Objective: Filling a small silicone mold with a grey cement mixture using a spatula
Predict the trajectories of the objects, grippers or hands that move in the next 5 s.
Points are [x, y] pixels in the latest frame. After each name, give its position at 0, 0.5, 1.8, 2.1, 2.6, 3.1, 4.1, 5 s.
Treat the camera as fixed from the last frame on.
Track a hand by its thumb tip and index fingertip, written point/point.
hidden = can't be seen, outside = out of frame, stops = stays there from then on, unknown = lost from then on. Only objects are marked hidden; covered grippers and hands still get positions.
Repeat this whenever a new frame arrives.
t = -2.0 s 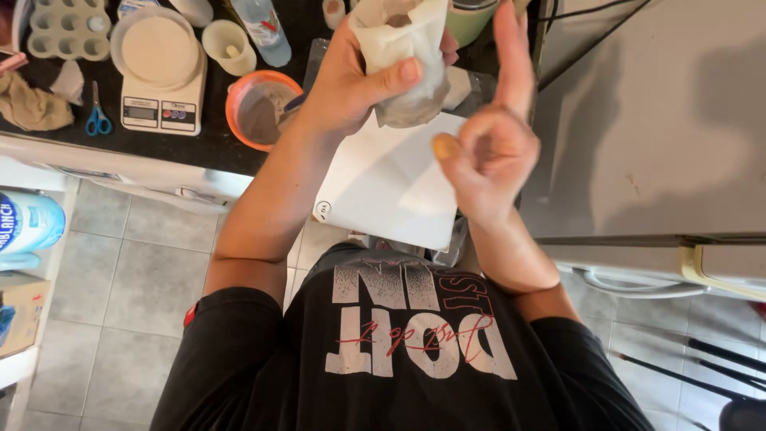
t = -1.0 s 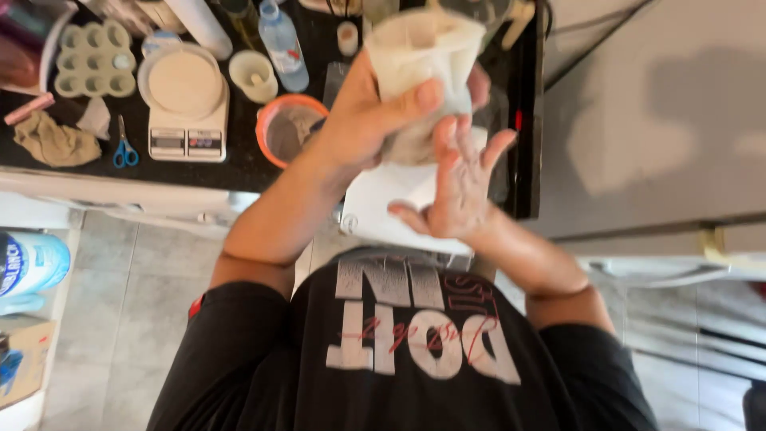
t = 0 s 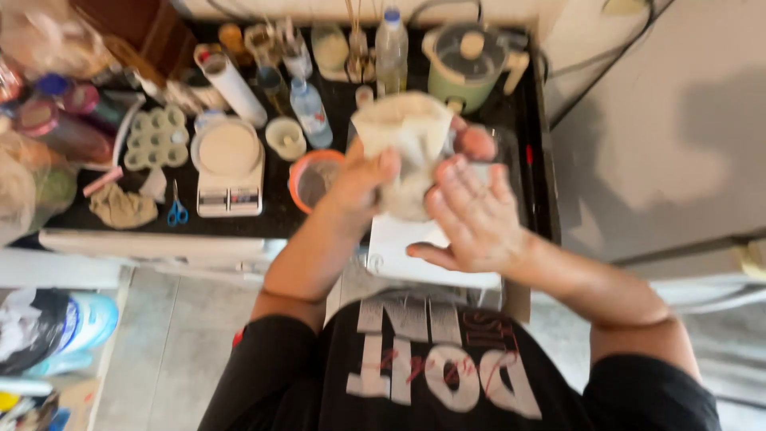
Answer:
translucent white silicone mold: [405, 152] [417, 159] [455, 140] [463, 144] [470, 121] [479, 112] [312, 181] [300, 243]
blue-handled spoon spatula: [342, 188] [342, 188] [342, 188] [342, 188] [342, 188] [342, 188] hidden [317, 188]
left hand: [394, 165]/[453, 129] [443, 175]/[453, 113] [473, 187]/[462, 107] [479, 188]/[476, 107] [479, 186]/[463, 107] [486, 180]/[451, 71] [359, 209]/[292, 163] [318, 247]/[302, 231]
right hand: [432, 270]/[446, 216] [451, 204]/[456, 193] [498, 286]/[574, 189] [525, 286]/[641, 255] [489, 220]/[494, 155] [490, 182]/[520, 126] [411, 176]/[411, 158] [334, 179]/[334, 182]

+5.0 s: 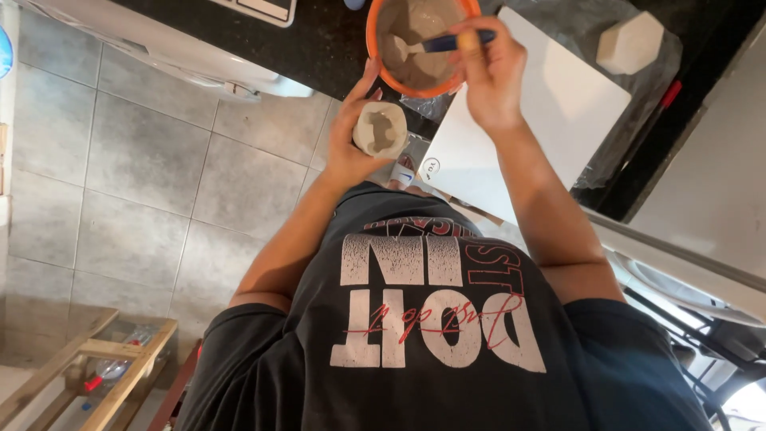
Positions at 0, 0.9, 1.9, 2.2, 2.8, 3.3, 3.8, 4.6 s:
translucent white silicone mold: [379, 129] [442, 20] [432, 17] [427, 24] [433, 15] [438, 7] [397, 8] [402, 10]
blue-handled spoon spatula: [440, 44] [666, 18] [633, 122] [582, 172] [546, 147] [656, 76] [440, 58] [666, 39]
left hand: [405, 146]/[388, 112] [464, 51]/outside [468, 51]/outside [469, 44]/outside [467, 36]/outside [472, 26]/outside [428, 34]/outside [434, 34]/outside
right hand: [468, 35]/[459, 34] outside/[758, 1] [764, 161]/[724, 112] [675, 235]/[658, 191] [591, 223]/[590, 182] outside [461, 59]/[453, 52] outside/[765, 58]

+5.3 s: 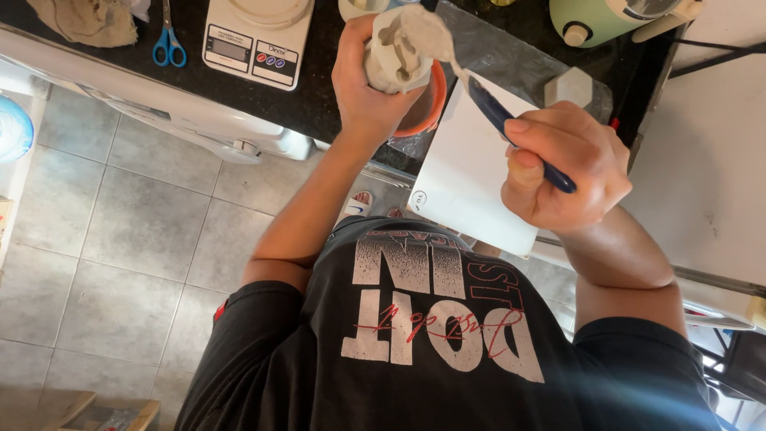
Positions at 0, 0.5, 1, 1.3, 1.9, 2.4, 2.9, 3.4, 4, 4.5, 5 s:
translucent white silicone mold: [399, 51] [382, 54] [457, 80] [528, 143] [499, 139] [502, 142] [678, 128] [680, 139] [689, 141] [695, 133] [705, 168]
blue-handled spoon spatula: [485, 101] [494, 54] [443, 81] [421, 92] stops
left hand: [425, 65]/[391, 27] [411, 78]/[372, 31] [487, 125]/[456, 53] [553, 179]/[548, 124] [511, 155]/[514, 122] [519, 156]/[513, 128] [697, 176]/[691, 102] [704, 200]/[707, 112] [706, 195]/[718, 110] [708, 190]/[712, 134] [728, 222]/[751, 129]
right hand: [528, 153]/[521, 125] [545, 60]/[541, 59] [530, 127]/[538, 86] [495, 177]/[540, 134] [483, 159]/[514, 127] [487, 161]/[512, 129] [754, 230]/[754, 119] [740, 205]/[695, 124] [575, 198]/[651, 140] outside outside

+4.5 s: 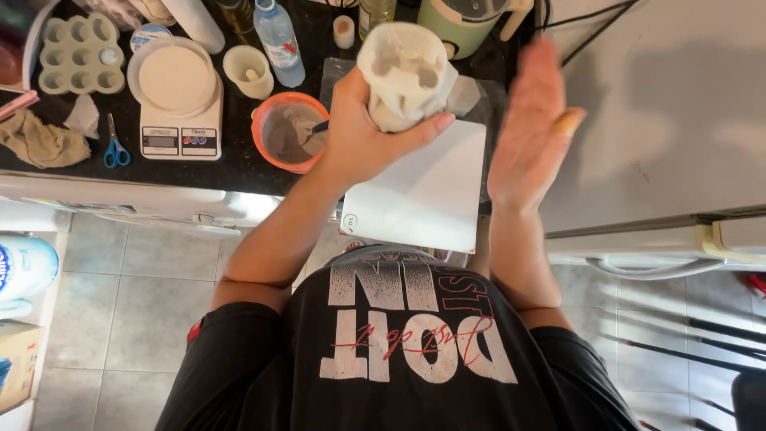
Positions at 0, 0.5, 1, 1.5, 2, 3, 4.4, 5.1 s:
translucent white silicone mold: [406, 77] [409, 98] [400, 90] [403, 97] [403, 89] [415, 154] [419, 139] [415, 142]
left hand: [448, 118]/[421, 73] [454, 135]/[423, 58] [450, 148]/[426, 75] [450, 157]/[432, 88] [458, 156]/[450, 55] [463, 205]/[444, 126] [464, 158]/[435, 82] [463, 154]/[435, 76]
right hand: [560, 120]/[528, 49] [528, 162]/[509, 55] [437, 207]/[495, 115] [606, 139]/[548, 125] [515, 174]/[532, 139] [489, 281]/[574, 210] [513, 211]/[513, 74] [519, 234]/[527, 92]

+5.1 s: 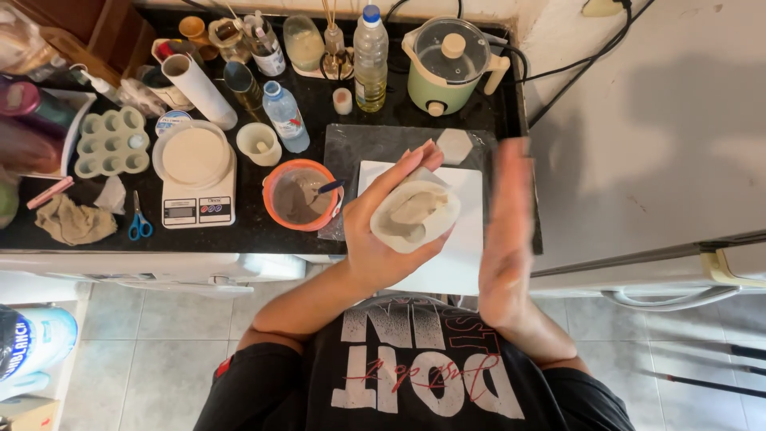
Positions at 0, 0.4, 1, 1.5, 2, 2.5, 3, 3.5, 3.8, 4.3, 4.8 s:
translucent white silicone mold: [414, 213] [411, 206] [423, 184] [422, 186] [426, 192] [426, 202] [434, 202] [447, 214] [422, 187] [434, 191] [406, 201]
left hand: [459, 220]/[426, 157] [459, 220]/[428, 150] [454, 218]/[403, 140] [458, 221]/[402, 130] [459, 230]/[405, 137] [461, 232]/[407, 138] [465, 240]/[413, 143] [457, 277]/[455, 153] [452, 219]/[422, 153] [456, 221]/[437, 169] [414, 220]/[401, 185]
right hand: [517, 295]/[509, 162] [448, 254]/[456, 177] [521, 196]/[504, 142] [530, 285]/[487, 149] [564, 246]/[585, 126] [530, 298]/[476, 148] [509, 271]/[503, 142] [463, 246]/[447, 174] [504, 232]/[499, 142] [420, 240]/[440, 179] [394, 224]/[410, 184]

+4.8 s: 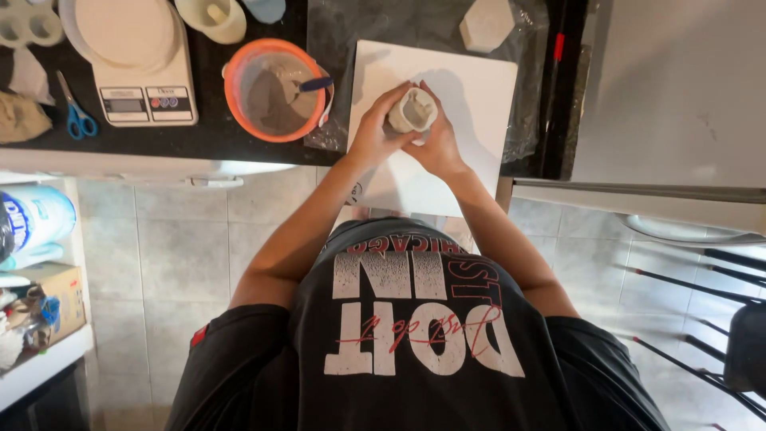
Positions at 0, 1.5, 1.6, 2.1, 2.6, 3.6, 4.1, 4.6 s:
translucent white silicone mold: [413, 111] [416, 127] [413, 124] [412, 126] [412, 131] [455, 76] [460, 104] [456, 117]
left hand: [422, 136]/[409, 90] [422, 137]/[412, 95] [420, 137]/[410, 96] [418, 140]/[408, 96] [418, 144]/[408, 99] [392, 122]/[411, 104] [382, 110]/[433, 97] [407, 125]/[429, 105]
right hand: [397, 139]/[421, 87] [388, 139]/[418, 93] [388, 137]/[416, 94] [388, 140]/[418, 96] [392, 143]/[418, 101] [423, 130]/[456, 36] [448, 147]/[427, 68] [442, 156]/[423, 78]

